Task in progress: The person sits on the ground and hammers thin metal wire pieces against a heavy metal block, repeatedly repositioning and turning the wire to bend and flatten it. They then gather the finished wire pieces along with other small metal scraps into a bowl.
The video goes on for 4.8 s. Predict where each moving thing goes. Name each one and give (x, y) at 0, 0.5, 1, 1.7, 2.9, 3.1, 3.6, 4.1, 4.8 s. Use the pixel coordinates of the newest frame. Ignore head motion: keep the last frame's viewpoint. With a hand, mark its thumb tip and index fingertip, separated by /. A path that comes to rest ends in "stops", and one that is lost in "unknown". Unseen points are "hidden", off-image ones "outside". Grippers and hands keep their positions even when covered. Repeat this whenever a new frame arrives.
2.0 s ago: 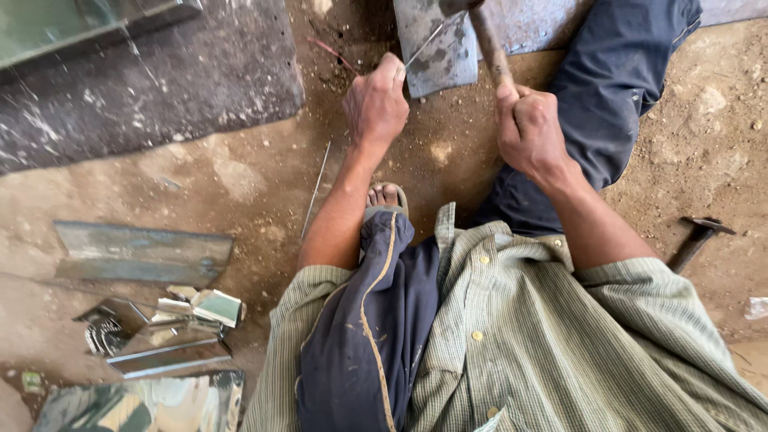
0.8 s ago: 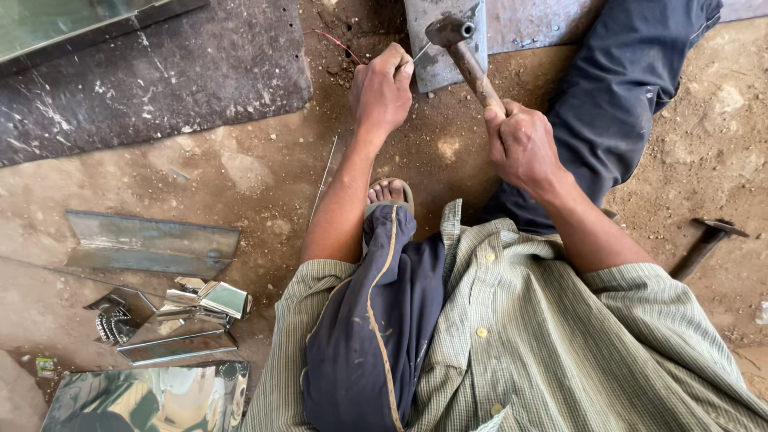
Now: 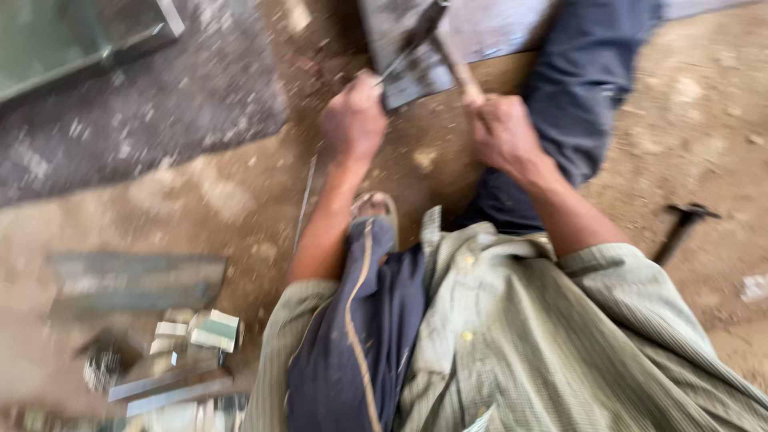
hammer with light wooden handle: (456, 62) (443, 98) (466, 109) (462, 113) (454, 87) (458, 95) (458, 77) (473, 41) (457, 62)
thin metal wire: (391, 67) (335, 122) (364, 101) (398, 77) (416, 85) (415, 80) (415, 73) stops
left hand: (370, 86)/(372, 85) (340, 120)/(327, 109) (403, 177)/(415, 169) (397, 131)/(399, 132) (420, 117)/(419, 122) stops
right hand: (468, 102)/(481, 128) (445, 132)/(461, 140) (469, 178)/(460, 170) (469, 157)/(478, 182) (469, 128)/(479, 157) (471, 137)/(479, 164) (472, 123)/(480, 151) (481, 88)/(487, 123) (472, 110)/(482, 143)

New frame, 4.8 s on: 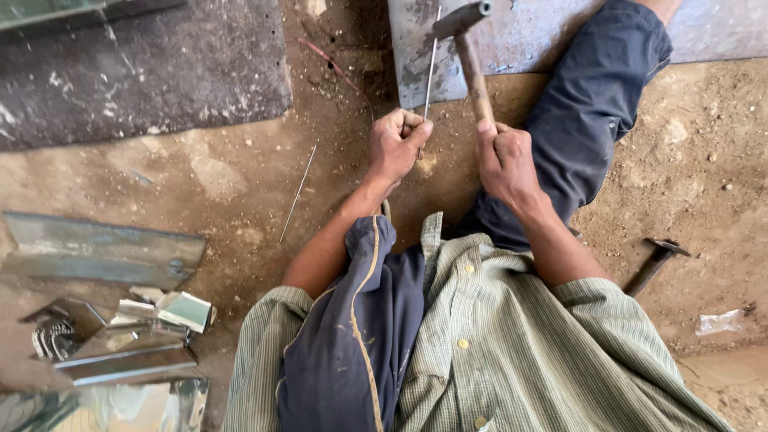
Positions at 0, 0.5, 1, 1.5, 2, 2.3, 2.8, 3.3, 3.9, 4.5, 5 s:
hammer with light wooden handle: (473, 72) (472, 117) (483, 42) (476, 43) (476, 43) (474, 42) (471, 44) (487, 53) (475, 46) (487, 52) (485, 48)
right hand: (481, 122)/(485, 155) (481, 156)/(484, 181) (489, 90)/(490, 128) (487, 91)/(491, 124) (486, 92)/(493, 128) (485, 93)/(495, 132) (486, 95)/(500, 135) (497, 102)/(502, 139) (482, 93)/(493, 126) (492, 98)/(491, 138) (490, 90)/(493, 128)

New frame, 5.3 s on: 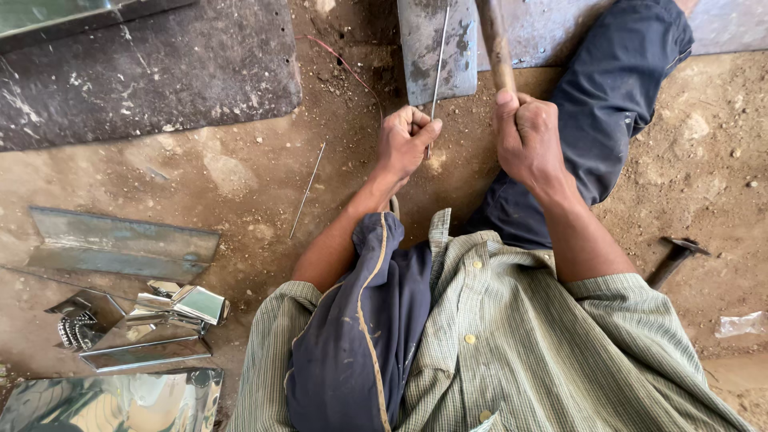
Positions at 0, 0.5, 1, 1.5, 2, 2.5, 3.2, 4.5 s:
hammer with light wooden handle: (496, 46) (482, 66) (483, 116) (501, 124) (510, 117) (710, 189) (670, 209) (670, 209)
thin metal wire: (438, 74) (439, 73) (443, 80) (295, 197) (291, 186) hidden hidden (280, 243)
heavy steel rail block: (438, 46) (438, 46) (438, 46) (438, 46) (438, 46) (438, 46) outside (384, 9)
left hand: (439, 124)/(430, 130) (439, 124)/(430, 130) (448, 118)/(438, 124) (305, 222)/(299, 226) (298, 227)/(290, 228) (271, 245)/(261, 245) (493, 84)/(478, 59) (372, 1)/outside
right hand: (502, 88)/(503, 128) (493, 115)/(500, 144) (494, 153)/(499, 177) (493, 160)/(506, 188) (496, 149)/(503, 172) (666, 190)/(666, 205) (515, 135)/(516, 145) (439, 86)/(401, 112)

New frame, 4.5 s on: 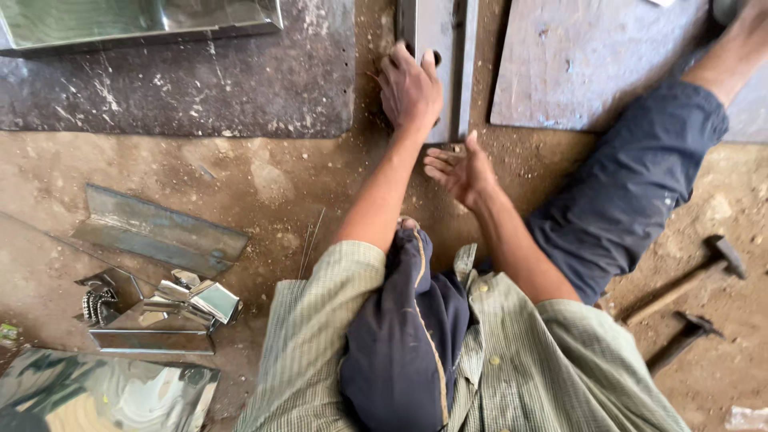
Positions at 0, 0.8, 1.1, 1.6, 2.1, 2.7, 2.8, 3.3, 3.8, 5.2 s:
hammer with dark handle: (677, 344) (677, 344) (677, 344) (677, 344) (677, 344) (677, 344) (677, 344) (682, 338) hidden (534, 153)
thin metal wire: (306, 246) (306, 246) (306, 246) (306, 246) hidden hidden hidden hidden hidden (308, 230)
heavy steel rail block: (438, 60) (456, 15) (438, 24) (385, 36) (375, 43) (377, 108) stops
left hand: (428, 51)/(398, 44) (432, 71)/(415, 62) (413, 57)/(396, 62) (416, 81)/(365, 53) (399, 95)/(354, 66) (359, 117)/(345, 88) (406, 137)/(410, 118) (462, 200)/(470, 191) (299, 174)/(297, 166) (312, 256)/(308, 243)
right hand: (475, 132)/(435, 150) (472, 130)/(456, 109) (461, 131)/(442, 114) (396, 149)/(393, 140) (388, 157)/(391, 144) (636, 348)/(629, 357) (628, 350)/(631, 353) (646, 350)/(650, 358) (629, 221)/(627, 234) (545, 161)/(569, 140)

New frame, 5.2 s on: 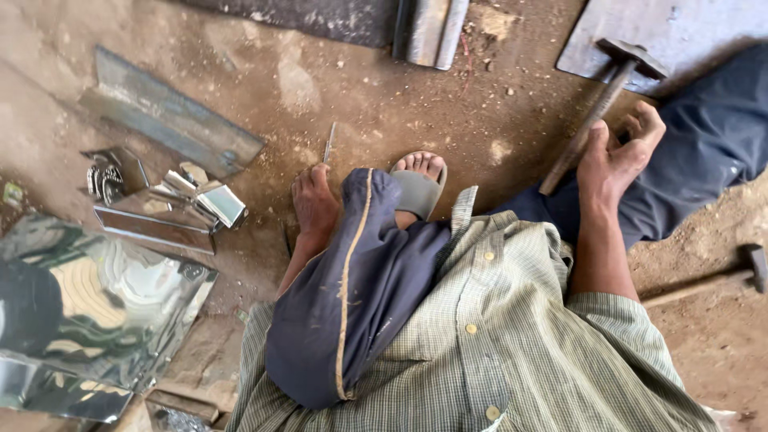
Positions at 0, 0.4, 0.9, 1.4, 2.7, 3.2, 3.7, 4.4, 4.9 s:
hammer with dark handle: (594, 114) (590, 108) (590, 108) (590, 108) (524, 39) (525, 46) (523, 41) (517, 28) (505, 37)
thin metal wire: (328, 150) (363, 41) (436, 64) (430, 72) (383, 9) (384, 11) (381, 11) (383, 9) (393, 12)
thin metal wire: (330, 150) (365, 41) (439, 59) (432, 72) (385, 12) (386, 13) (384, 13) (385, 13) (396, 14)
left hand: (325, 179)/(324, 165) (364, 82)/(371, 54) (444, 57)/(447, 54) (437, 64)/(436, 63) outside/(389, 7) outside/(390, 9) outside/(394, 9) (401, 1)/(396, 8) (410, 5)/(404, 15)
right hand: (601, 127)/(638, 108) (448, 118)/(445, 111) (465, 140)/(457, 141) (474, 153)/(475, 130) (559, 72)/(586, 106) (561, 63)/(596, 93) (560, 67)/(600, 97) (561, 68)/(605, 94) (547, 69)/(581, 86)

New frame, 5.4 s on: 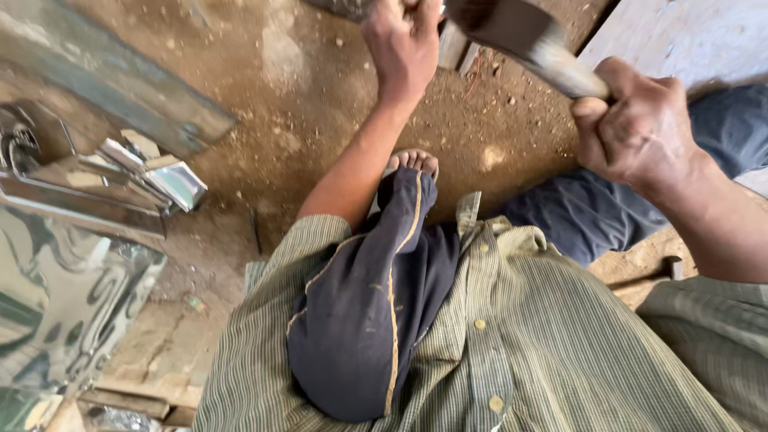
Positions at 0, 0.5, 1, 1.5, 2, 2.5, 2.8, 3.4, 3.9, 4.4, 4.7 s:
hammer with dark handle: (558, 68) (551, 45) (528, 167) (527, 177) (527, 177) (527, 177) (527, 177) hidden hidden (531, 165) (556, 80)
thin metal wire: (418, 1) (419, 1) outside outside (439, 57) (504, 97) (460, 53) (442, 63) (446, 65) outside outside
thin metal wire: (418, 3) (419, 3) outside outside (441, 56) (504, 97) (462, 51) (443, 61) (448, 64) outside outside
left hand: outside outside/(416, 1) outside outside (454, 48)/(443, 54) (490, 108)/(492, 72) (481, 68)/(488, 57) (441, 34)/(436, 30) (450, 50)/(443, 49) outside outside
right hand: (576, 83)/(604, 116) (572, 78)/(589, 118) (511, 198)/(523, 223) (515, 188)/(535, 191) (502, 100)/(490, 100) (544, 110)/(540, 108) (531, 116)/(551, 72) (491, 143)/(480, 124) (489, 149)/(484, 139) (518, 177)/(520, 195) (556, 124)/(558, 151)

